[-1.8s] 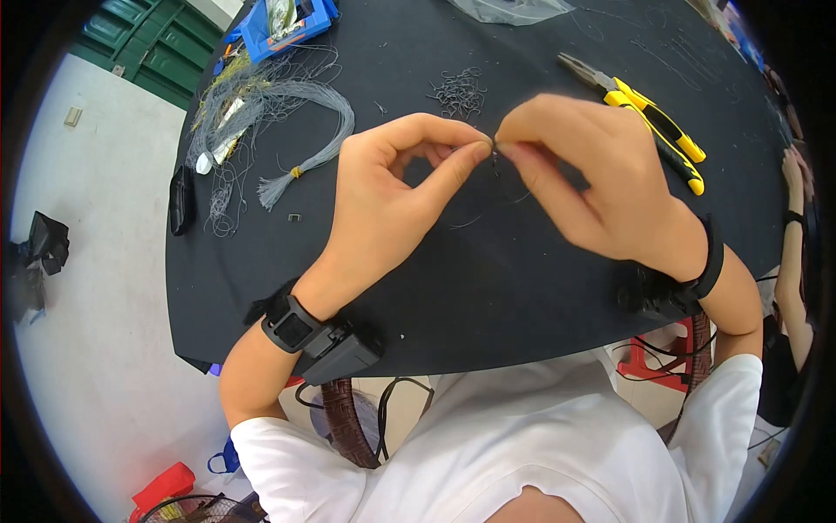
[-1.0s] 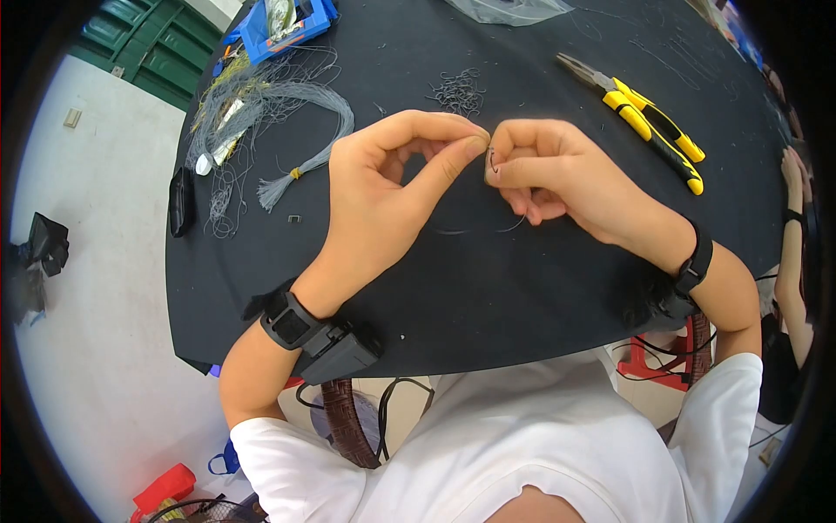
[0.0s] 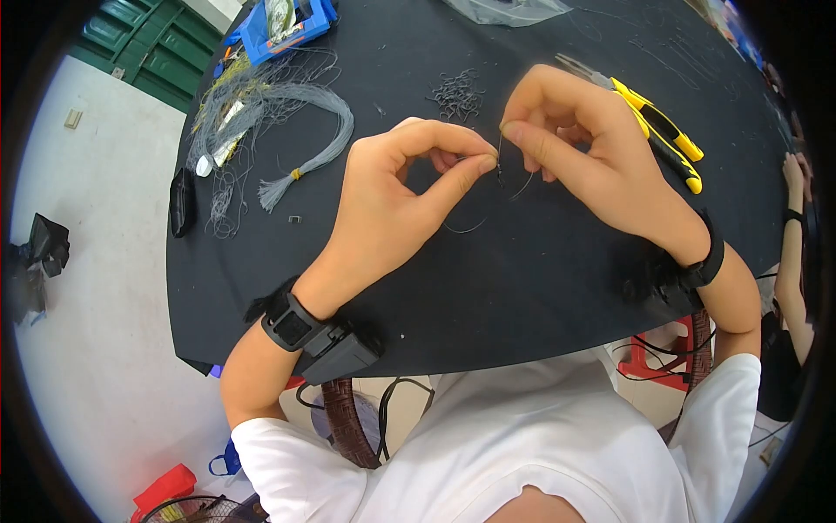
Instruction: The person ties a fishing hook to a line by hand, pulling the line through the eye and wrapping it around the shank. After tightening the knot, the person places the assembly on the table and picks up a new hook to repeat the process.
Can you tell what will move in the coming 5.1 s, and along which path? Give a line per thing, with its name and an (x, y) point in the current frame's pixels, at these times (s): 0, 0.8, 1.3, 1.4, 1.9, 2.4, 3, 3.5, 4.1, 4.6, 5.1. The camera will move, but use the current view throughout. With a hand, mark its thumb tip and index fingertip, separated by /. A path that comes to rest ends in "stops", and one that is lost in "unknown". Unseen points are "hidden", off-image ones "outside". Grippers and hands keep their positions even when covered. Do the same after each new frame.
small dark fishing hook: (499, 169) (498, 175) (506, 186) (507, 187) (508, 188) (491, 157) (492, 155) (486, 147) (489, 154) (483, 146) (490, 158)
thin gray fishing line strand: (483, 220) (471, 251) (470, 256) (470, 256) (471, 243) (495, 205) (496, 196) (491, 209) (506, 163) (474, 189) (490, 173)
left hand: (476, 166)/(483, 150) (477, 161)/(485, 149) (484, 167)/(495, 155) (484, 168)/(495, 155) (487, 169)/(498, 166) (465, 153)/(476, 140) (463, 150)/(471, 133) (459, 146)/(464, 125) (463, 150)/(471, 137) (460, 145)/(464, 125) (461, 149)/(472, 139)
right hand: (517, 133)/(523, 136) (492, 189)/(501, 196) (491, 187)/(490, 195) (493, 186)/(489, 194) (501, 169)/(493, 176) (538, 108)/(544, 133) (535, 166)/(532, 154) (486, 196)/(492, 200) (528, 116)/(515, 114) (491, 201)/(491, 199) (506, 145)/(500, 151)

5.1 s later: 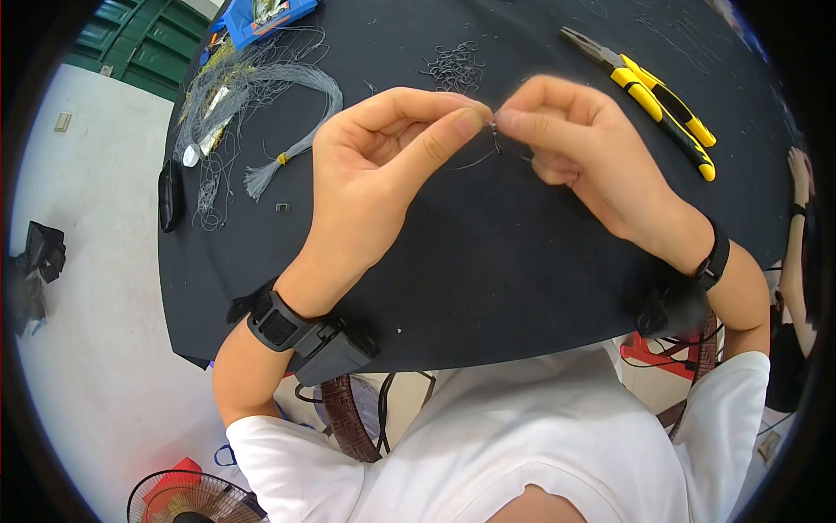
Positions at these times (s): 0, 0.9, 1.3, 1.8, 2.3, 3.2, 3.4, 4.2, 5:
small dark fishing hook: (495, 136) (502, 146) (494, 139) (478, 117) (512, 156) (484, 126) (481, 122) (501, 144) (505, 147)
thin gray fishing line strand: (494, 153) (493, 155) (490, 164) (474, 158) (512, 129) (476, 167) (473, 161) (491, 148) (497, 150)
left hand: (460, 126)/(474, 114) (473, 138)/(482, 126) (465, 132)/(474, 118) (457, 115)/(458, 94) (487, 151)/(495, 134) (461, 120)/(470, 108) (462, 119)/(467, 106) (478, 136)/(486, 124) (486, 139)/(489, 124)
right hand: (512, 122)/(505, 128) (520, 140)/(518, 148) (512, 153)/(514, 160) (501, 189)/(516, 189) (541, 102)/(539, 88) (502, 182)/(520, 181) (503, 182)/(513, 178) (513, 136)/(529, 138) (525, 105)/(524, 99)

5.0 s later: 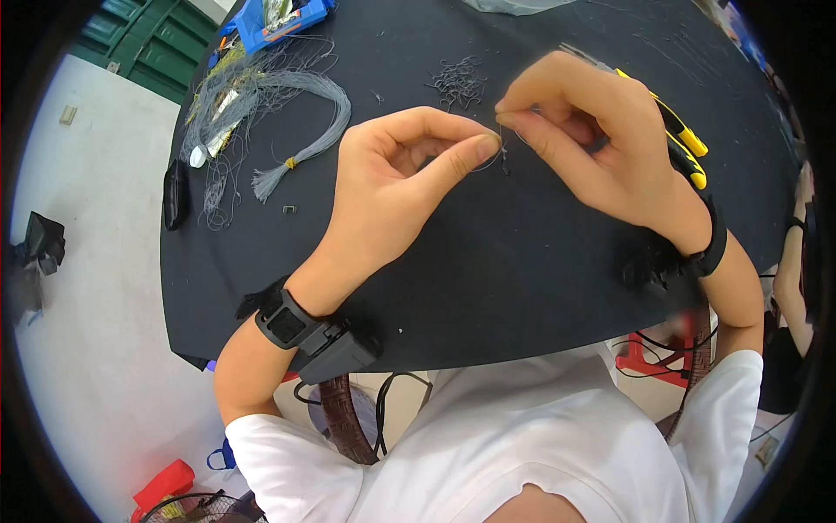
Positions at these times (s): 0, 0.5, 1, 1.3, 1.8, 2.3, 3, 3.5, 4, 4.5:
small dark fishing hook: (504, 156) (503, 154) (504, 164) (510, 167) (522, 171) (501, 145) (497, 144) (494, 140) (488, 137) (486, 138)
thin gray fishing line strand: (496, 158) (499, 136) (487, 168) (495, 156) (510, 137) (502, 156) (510, 148) (508, 148) (500, 184) (518, 168)
left hand: (486, 148)/(490, 134) (481, 150)/(488, 141) (481, 146)/(488, 136) (491, 153)/(497, 142) (500, 162)/(506, 150) (479, 141)/(483, 128) (469, 137)/(481, 125) (468, 136)/(476, 123) stops
right hand: (523, 117)/(522, 112) (515, 123)/(529, 118) (517, 142)/(512, 139) (505, 163)/(499, 162) (515, 107)/(508, 99) (524, 109)/(522, 102) (520, 109)/(521, 105) (526, 116)/(523, 123) (496, 158)/(504, 166) (519, 113)/(521, 116)

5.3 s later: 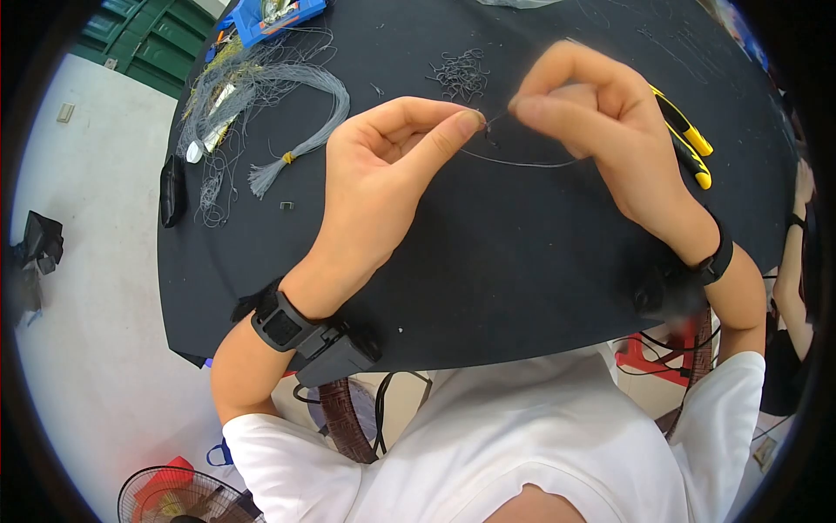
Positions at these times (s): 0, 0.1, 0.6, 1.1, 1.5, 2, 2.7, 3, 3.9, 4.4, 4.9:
small dark fishing hook: (487, 131) (484, 127) (481, 123) (482, 128) (491, 129) (494, 133) (482, 126) (486, 127) (496, 150) (497, 137) (504, 143)
thin gray fishing line strand: (525, 165) (505, 173) (502, 186) (496, 163) (523, 199) (534, 161) (498, 149) (518, 145) (517, 215) (531, 167) (532, 174)
left hand: (465, 124)/(477, 114) (460, 121)/(468, 111) (457, 115)/(466, 105) (461, 117)/(463, 107) (466, 123)/(475, 111) (472, 129)/(484, 119) (461, 122)/(470, 109) (467, 126)/(475, 113) (482, 138)/(495, 124) (472, 131)/(485, 119) (480, 138)/(493, 125)
right hand: (529, 108)/(530, 117) (521, 157)/(524, 155) (522, 145)/(517, 146) (509, 151)/(511, 157) (491, 168)/(486, 175) (534, 96)/(520, 99) (534, 166)/(525, 162) (552, 129)/(548, 129) (500, 167)/(502, 178) (539, 110)/(541, 122) (534, 112)/(535, 125)

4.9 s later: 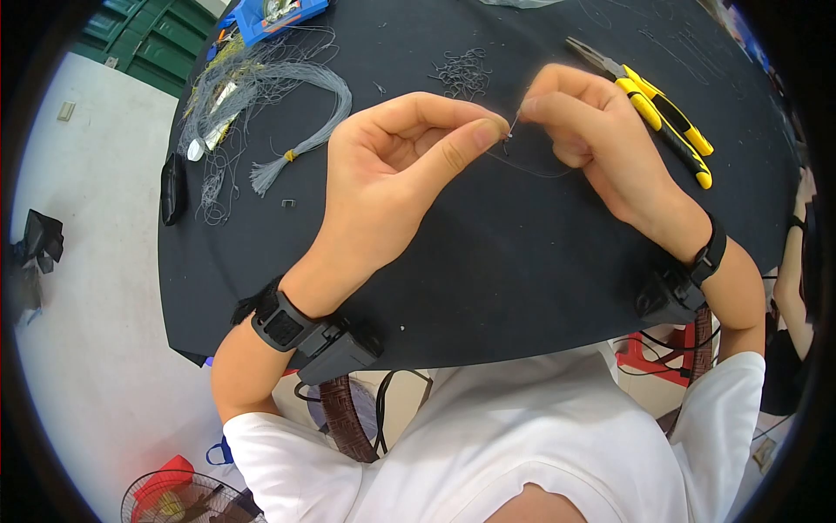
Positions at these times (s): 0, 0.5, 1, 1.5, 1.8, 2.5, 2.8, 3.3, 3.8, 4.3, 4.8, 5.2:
small dark fishing hook: (507, 141) (510, 142) (502, 127) (521, 152) (527, 159) (514, 142) (522, 150) (493, 120) (492, 130) (486, 114) (495, 124) (497, 129)
thin gray fishing line strand: (534, 173) (506, 226) (497, 159) (540, 159) (548, 152) (549, 147) (549, 160) (533, 129) (515, 147) (507, 127) (509, 147) (512, 160)
left hand: (483, 136)/(496, 124) (483, 130)/(495, 117) (485, 126)/(489, 108) (497, 151)/(505, 132) (506, 156)/(514, 141) (490, 135)/(506, 121) (495, 146)/(511, 132) (465, 118)/(478, 106) (471, 129)/(480, 117) (461, 116)/(470, 105) (473, 126)/(482, 111) (475, 128)/(480, 113)
right hand: (537, 111)/(537, 124) (494, 179)/(499, 193) (520, 193)/(529, 196) (553, 95)/(545, 91) (546, 95)/(549, 94) (560, 74)/(549, 76) (548, 82)/(541, 85) (551, 87)/(545, 90) (530, 121)/(521, 110) (529, 114)/(535, 119) (525, 122)/(530, 122) (518, 127)/(516, 125)

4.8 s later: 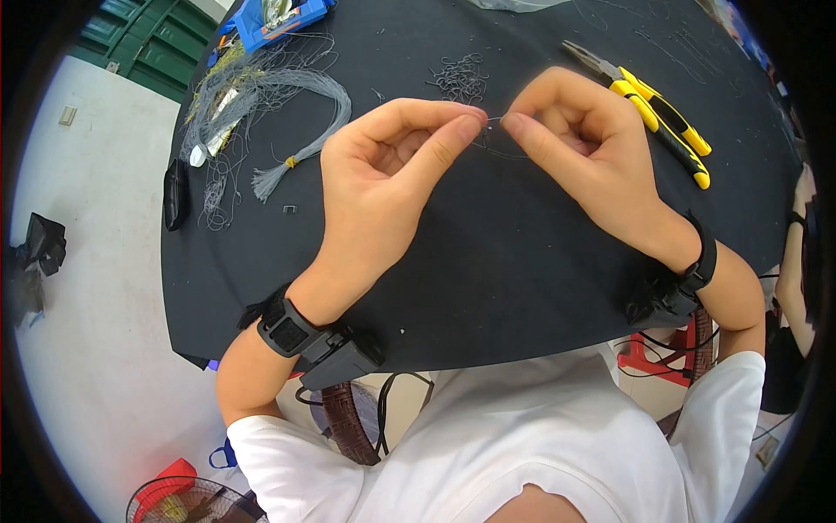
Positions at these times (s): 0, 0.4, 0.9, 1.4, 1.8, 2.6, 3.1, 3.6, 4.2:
small dark fishing hook: (490, 131) (492, 135) (492, 154) (471, 126) (469, 120) (480, 123) (472, 115) (478, 119) (479, 128)
thin gray fishing line strand: (504, 153) (507, 165) (489, 173) (478, 155) (490, 141) (504, 134) (520, 141) (523, 155) (523, 157)
left hand: (468, 133)/(477, 118) (470, 135)/(475, 119) (472, 143)/(477, 127) (455, 121)/(456, 108) (453, 115)/(451, 104) (460, 123)/(465, 105) (451, 114)/(456, 97) (457, 121)/(462, 102) (457, 128)/(461, 109)
right hand: (519, 127)/(524, 127) (513, 133)/(511, 130) (501, 144)/(495, 149) (503, 166)/(511, 176) (527, 146)/(529, 139) (532, 119)/(531, 118) (548, 93)/(546, 96) (541, 98)/(539, 104) (535, 104)/(533, 109)

